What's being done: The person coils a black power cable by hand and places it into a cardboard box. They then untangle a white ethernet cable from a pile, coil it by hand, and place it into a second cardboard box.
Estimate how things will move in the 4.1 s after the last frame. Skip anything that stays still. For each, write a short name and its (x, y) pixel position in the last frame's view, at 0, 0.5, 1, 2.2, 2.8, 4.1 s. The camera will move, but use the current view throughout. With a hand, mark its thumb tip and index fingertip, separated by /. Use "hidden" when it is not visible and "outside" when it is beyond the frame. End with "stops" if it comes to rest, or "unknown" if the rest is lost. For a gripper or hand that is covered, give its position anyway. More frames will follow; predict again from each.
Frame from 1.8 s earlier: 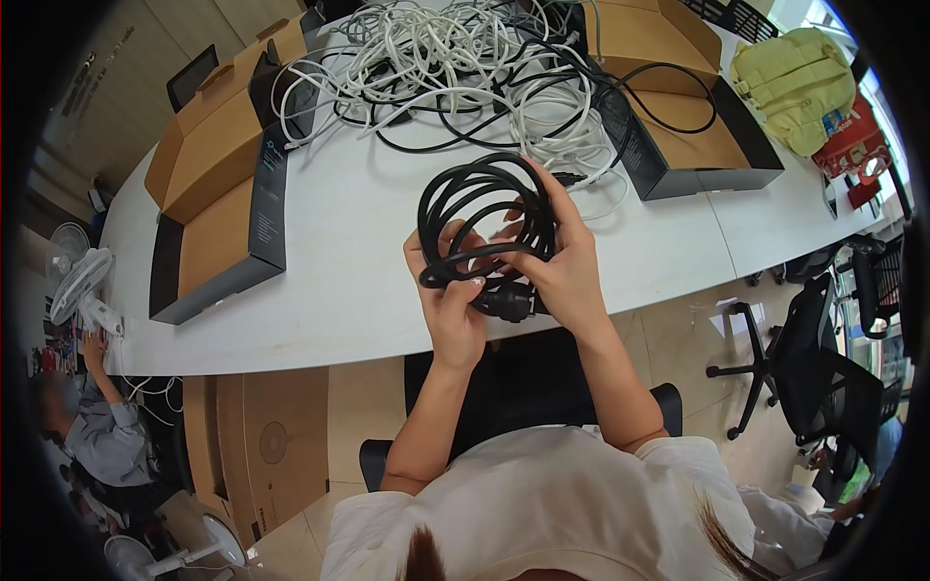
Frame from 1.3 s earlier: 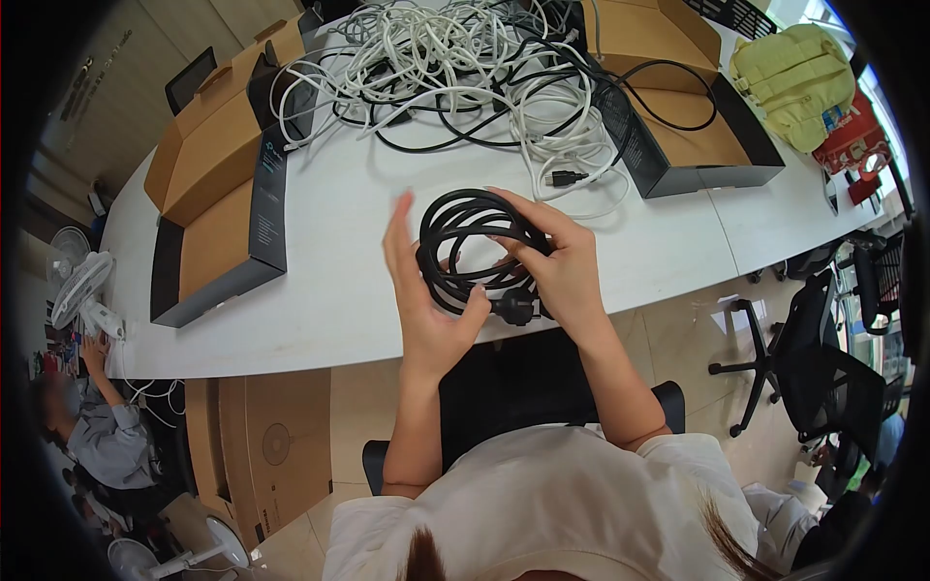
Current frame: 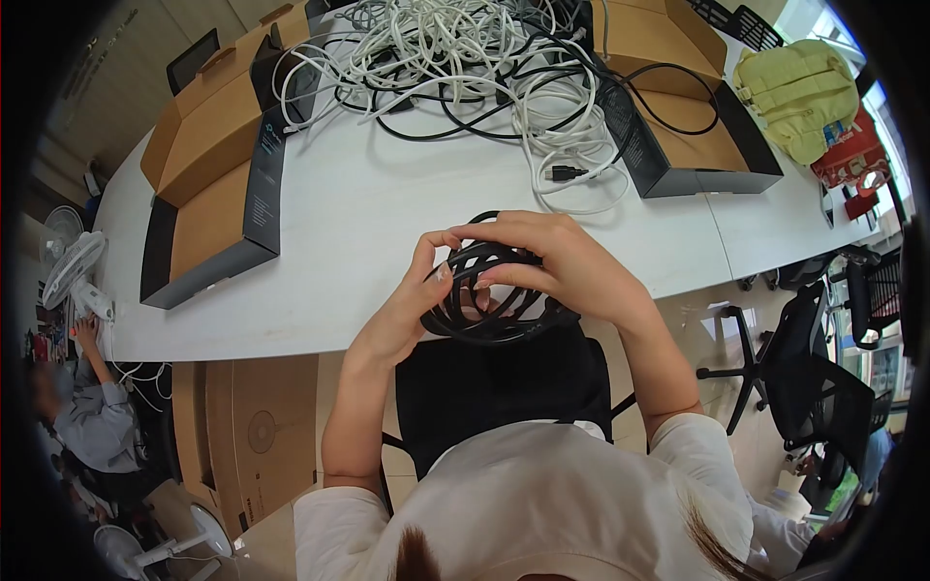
coiled black power cable: (491, 283) (496, 282) (489, 263) (480, 220) (211, 221) (169, 225)
left hand: (442, 260)/(458, 239) (456, 266)/(473, 229) (464, 245)/(469, 244) (460, 241)/(449, 217) (190, 231)/(206, 232) (178, 239)/(167, 241)
right hand: (490, 280)/(461, 228) (515, 269)/(467, 211) (508, 262)/(486, 161) (529, 188)/(513, 172) (255, 225)/(275, 193) (177, 202)/(194, 189)

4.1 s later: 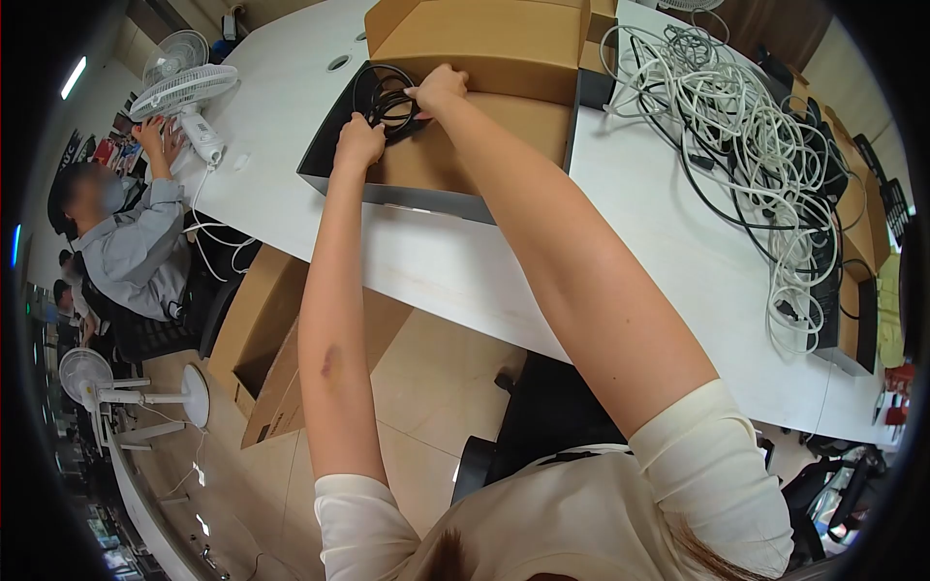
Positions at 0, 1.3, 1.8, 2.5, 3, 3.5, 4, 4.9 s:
coiled black power cable: (387, 105) (421, 131) (414, 129) (423, 140) (550, 151) stops
left hand: (382, 125)/(359, 119) (418, 174)/(385, 106) (388, 121)/(385, 86) (422, 135)/(415, 99) (638, 124)/(654, 79) unknown
right hand: (409, 85)/(438, 84) (445, 101)/(429, 92) (456, 88)/(429, 70) (825, 291)/(832, 264) (836, 379)/(854, 368) (841, 376)/(854, 364) (839, 379)/(848, 370) (819, 353)/(823, 344)

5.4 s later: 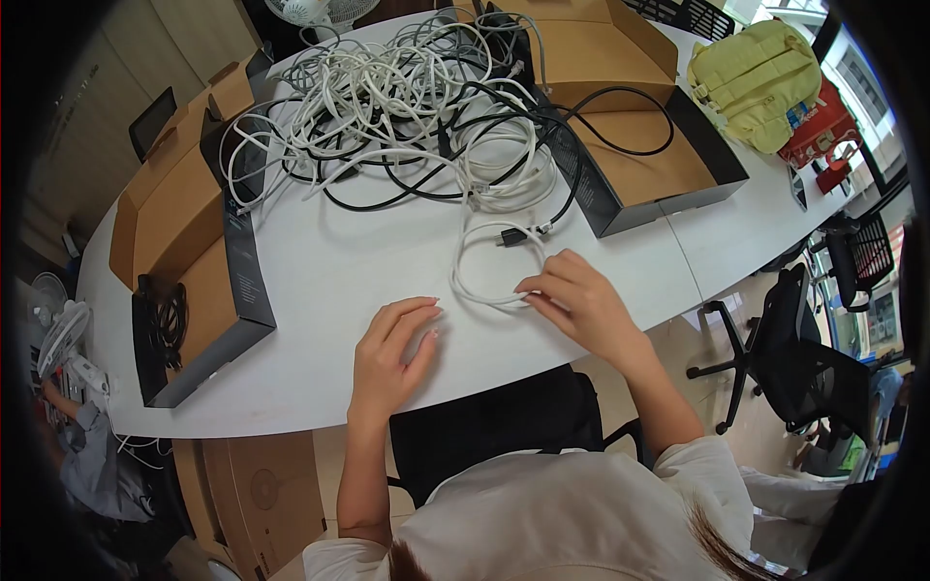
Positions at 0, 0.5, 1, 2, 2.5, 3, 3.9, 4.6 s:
white ethernet cable: (496, 267) (445, 278) (449, 281) (418, 305) (450, 318) (420, 328) (339, 340) (397, 339)
left hand: (431, 333)/(434, 315) (411, 324)/(404, 286) (415, 329)/(422, 312) (355, 338)/(359, 333) (438, 386)/(440, 378) (353, 352)/(393, 352) (247, 376)/(248, 318) (417, 397)/(433, 342)
right hand: (535, 301)/(529, 287) (542, 275)/(521, 239) (576, 236)/(567, 223) (534, 292)/(523, 270) (453, 320)/(463, 305) (437, 318)/(450, 313) (482, 311)/(476, 339) (429, 384)/(439, 431)

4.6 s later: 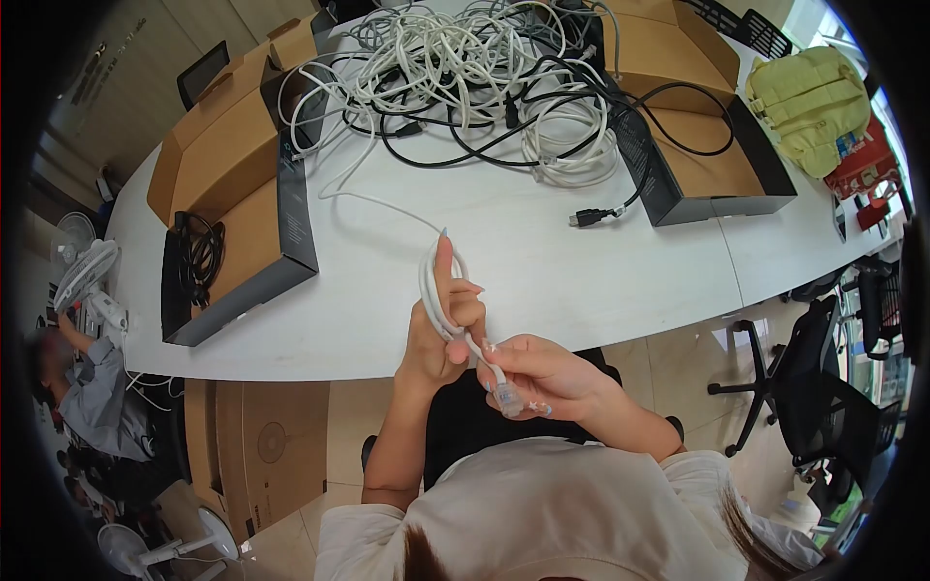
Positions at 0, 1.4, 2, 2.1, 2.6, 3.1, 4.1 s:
white ethernet cable: (448, 295) (419, 350) (342, 321) (337, 319) (348, 324) (443, 384) (299, 294)
left hand: (473, 347)/(490, 299) (443, 364)/(462, 343) (315, 313)/(335, 299) (310, 323)/(322, 308) (309, 379)/(298, 347) (457, 465)/(463, 430) (293, 286)/(298, 235)
right hand: (484, 338)/(488, 387) (428, 234)/(404, 258) (517, 227)/(489, 254) (513, 239)/(492, 260) (479, 271)/(467, 267) (455, 241)/(441, 242) (530, 188)/(565, 286)

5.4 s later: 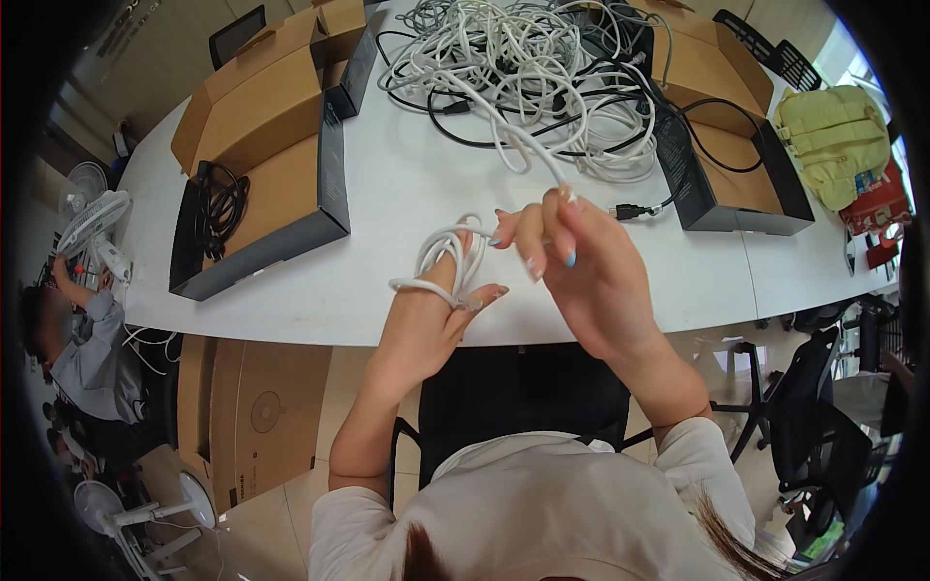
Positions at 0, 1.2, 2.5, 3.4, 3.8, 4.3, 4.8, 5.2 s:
white ethernet cable: (450, 264) (399, 280) (312, 341) (407, 320) (310, 293) (228, 445) (452, 379) (415, 293)
left hand: (489, 291)/(468, 239) (363, 291)/(394, 319) (260, 388)/(294, 397) (410, 316)/(419, 280) (234, 329)/(272, 243) (198, 496)/(187, 503) (491, 405)/(507, 343) (425, 328)/(389, 219)
right hand: (573, 193)/(555, 253) (524, 214)/(511, 234) (460, 234)/(443, 194) (423, 313)/(430, 302) (436, 377)/(413, 351) (512, 302)/(516, 283) (474, 200)/(495, 207) (495, 305)/(502, 292)

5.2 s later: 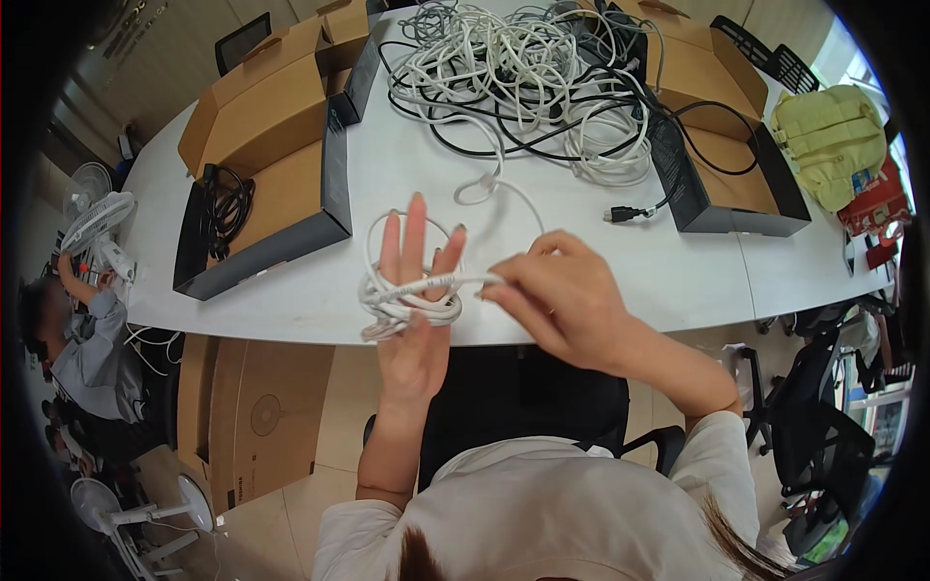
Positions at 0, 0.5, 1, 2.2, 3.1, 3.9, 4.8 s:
white ethernet cable: (411, 283) (289, 356) (469, 341) (373, 271) (335, 274) (371, 271) (371, 277)
gray ethernet cable: hidden (473, 159) (473, 159) (473, 159) (476, 285) (518, 225) (392, 116)
left hand: (420, 313)/(389, 216) (203, 396)/(217, 334) (506, 366)/(517, 311) (304, 291)/(334, 308) (284, 293)/(310, 300) (328, 282)/(356, 288) (325, 290)/(354, 300)
right hand: (489, 296)/(496, 284) (511, 314)/(511, 294) (485, 224)/(522, 204) (475, 337)/(504, 279) (514, 242)/(489, 226) (480, 282)/(489, 273) (526, 210)/(518, 191)

